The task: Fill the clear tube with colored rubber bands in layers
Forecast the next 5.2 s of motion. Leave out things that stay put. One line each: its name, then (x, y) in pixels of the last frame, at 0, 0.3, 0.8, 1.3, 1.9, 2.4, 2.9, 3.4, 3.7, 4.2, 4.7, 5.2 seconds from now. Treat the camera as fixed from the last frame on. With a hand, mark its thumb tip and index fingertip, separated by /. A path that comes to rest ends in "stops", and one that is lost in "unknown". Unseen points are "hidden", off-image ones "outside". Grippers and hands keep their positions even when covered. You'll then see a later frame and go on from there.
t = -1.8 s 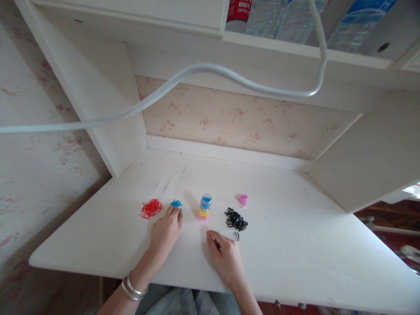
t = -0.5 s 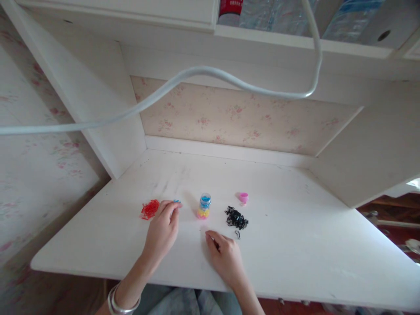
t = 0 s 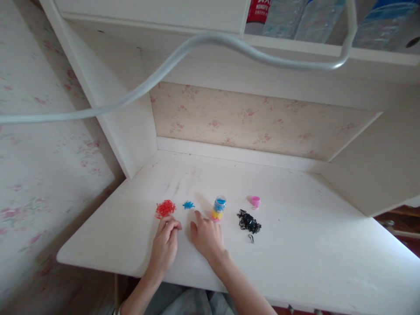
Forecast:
blue rubber band: hidden hidden (195, 210) (221, 193) (220, 195) hidden hidden hidden hidden hidden hidden hidden
left hand: (175, 226)/(180, 230) (173, 227)/(179, 231) (175, 227)/(181, 229) (177, 228)/(183, 230) (178, 228)/(184, 231) (179, 229)/(185, 231) (180, 229)/(185, 232) (181, 230)/(186, 233) (180, 230)/(186, 233) (184, 228)/(186, 223) (189, 216)/(189, 218) (186, 205)/(185, 205)
right hand: (195, 223)/(195, 213) (196, 214)/(194, 208) (198, 213)/(197, 215) (224, 196)/(221, 198) (222, 196)/(221, 198) (223, 202)/(218, 198) (220, 207)/(217, 201) (220, 206)/(216, 199) (224, 206)/(218, 198) (225, 227)/(220, 226) (223, 233)/(217, 230) (224, 234)/(217, 231)

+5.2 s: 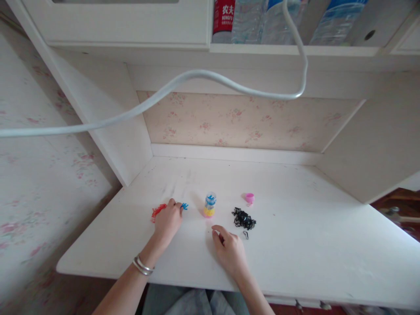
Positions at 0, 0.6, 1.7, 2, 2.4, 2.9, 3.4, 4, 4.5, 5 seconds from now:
blue rubber band: hidden hidden hidden hidden hidden hidden (185, 213) (211, 191) (211, 195) hidden
left hand: (181, 207)/(181, 208) (181, 204)/(182, 206) (192, 203)/(195, 200) (177, 227)/(180, 222) (174, 226)/(177, 223) (173, 226)/(176, 224) (178, 223)/(180, 216) (180, 221)/(184, 217) (181, 221)/(184, 223) (206, 192)/(208, 194)
right hand: (217, 232)/(211, 230) (217, 233)/(211, 231) (216, 233)/(210, 232) (209, 235)/(204, 234) (181, 217)/(185, 206) (185, 217)/(184, 211) (192, 216)/(190, 220) (213, 191)/(213, 193) (216, 193)/(215, 194) (219, 226)/(215, 229)

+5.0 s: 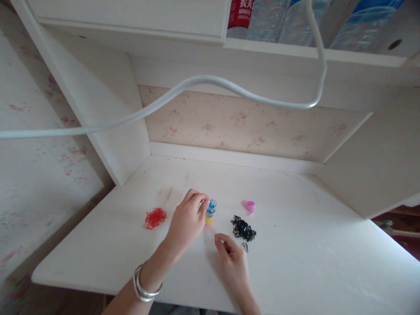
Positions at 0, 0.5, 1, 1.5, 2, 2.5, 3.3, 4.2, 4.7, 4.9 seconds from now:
blue rubber band: hidden hidden hidden hidden hidden (180, 223) (211, 202) hidden hidden hidden
blue rubber band: hidden hidden hidden hidden hidden hidden hidden (178, 220) (197, 206) (208, 206)
left hand: (207, 201)/(208, 203) (209, 198)/(213, 200) (185, 220)/(195, 216) (172, 248)/(174, 256) (170, 247)/(171, 256) (168, 246)/(172, 251) (170, 249)/(176, 255) (177, 223)/(177, 222) (192, 214)/(193, 213) (204, 209)/(205, 208)
right hand: (218, 238)/(213, 240) (217, 240)/(212, 242) (213, 242)/(209, 244) (185, 230)/(184, 229) (180, 229)/(179, 233) (184, 230)/(183, 230) (214, 203)/(212, 206) (214, 253)/(212, 257) stops

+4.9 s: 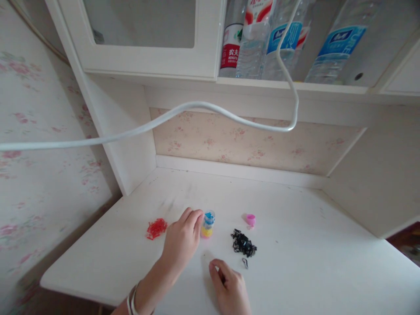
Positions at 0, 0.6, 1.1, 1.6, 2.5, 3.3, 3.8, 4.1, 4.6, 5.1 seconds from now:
blue rubber band: hidden hidden hidden (180, 224) (182, 243) (212, 215) (211, 215) (209, 213) hidden hidden
blue rubber band: hidden hidden hidden hidden hidden hidden (173, 218) (173, 218) (182, 212) (191, 204)
left hand: (201, 217)/(202, 217) (203, 211)/(207, 210) (175, 238)/(176, 236) (177, 227)/(178, 229) (176, 246)/(179, 246) (180, 245)/(181, 234) (181, 246)/(183, 236) (179, 240)/(181, 230) (177, 218)/(178, 220) (189, 205)/(193, 205)
right hand: (211, 264)/(208, 269) (212, 264)/(209, 270) (209, 265)/(206, 270) (208, 265)/(207, 270) (189, 250)/(186, 249) (216, 220)/(217, 221) (214, 214)/(214, 218) (211, 213)/(211, 216) (221, 241)/(221, 246) (221, 258)/(219, 264)

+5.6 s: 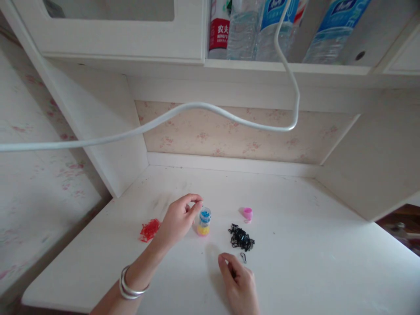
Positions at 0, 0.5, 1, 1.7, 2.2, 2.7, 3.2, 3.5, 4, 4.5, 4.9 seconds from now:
blue rubber band: (177, 226) (177, 226) (177, 226) (177, 226) (174, 224) (197, 217) (204, 210) (205, 209) hidden hidden hidden
left hand: (202, 203)/(203, 202) (206, 207)/(208, 206) (204, 209)/(207, 210) (168, 259)/(170, 264) (164, 256)/(166, 263) (163, 259)/(166, 261) (164, 259)/(167, 262) stops
right hand: (220, 259)/(217, 264) (217, 260)/(215, 264) (217, 261)/(214, 265) (203, 262)/(198, 259) (174, 227)/(175, 231) (194, 223)/(194, 223) (206, 209)/(204, 212) (208, 209)/(206, 211) (198, 229)/(201, 221) (202, 224)/(201, 217) (203, 231)/(203, 223)

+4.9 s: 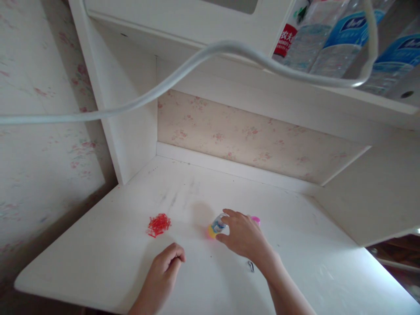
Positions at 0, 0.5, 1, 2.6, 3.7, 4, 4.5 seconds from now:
red rubber band: hidden hidden hidden hidden hidden (158, 229) (222, 223)
left hand: (180, 258)/(182, 265) (180, 257)/(182, 265) (181, 256)/(184, 263) (181, 258)/(185, 266) (154, 236)/(155, 234) (154, 233)/(156, 232) (222, 224)/(219, 220)
right hand: (221, 235)/(219, 226) (227, 225)/(224, 216) (227, 242)/(225, 227) (229, 236)/(218, 225) (208, 229)/(214, 217) (210, 239)/(214, 231) (210, 243)/(212, 230)

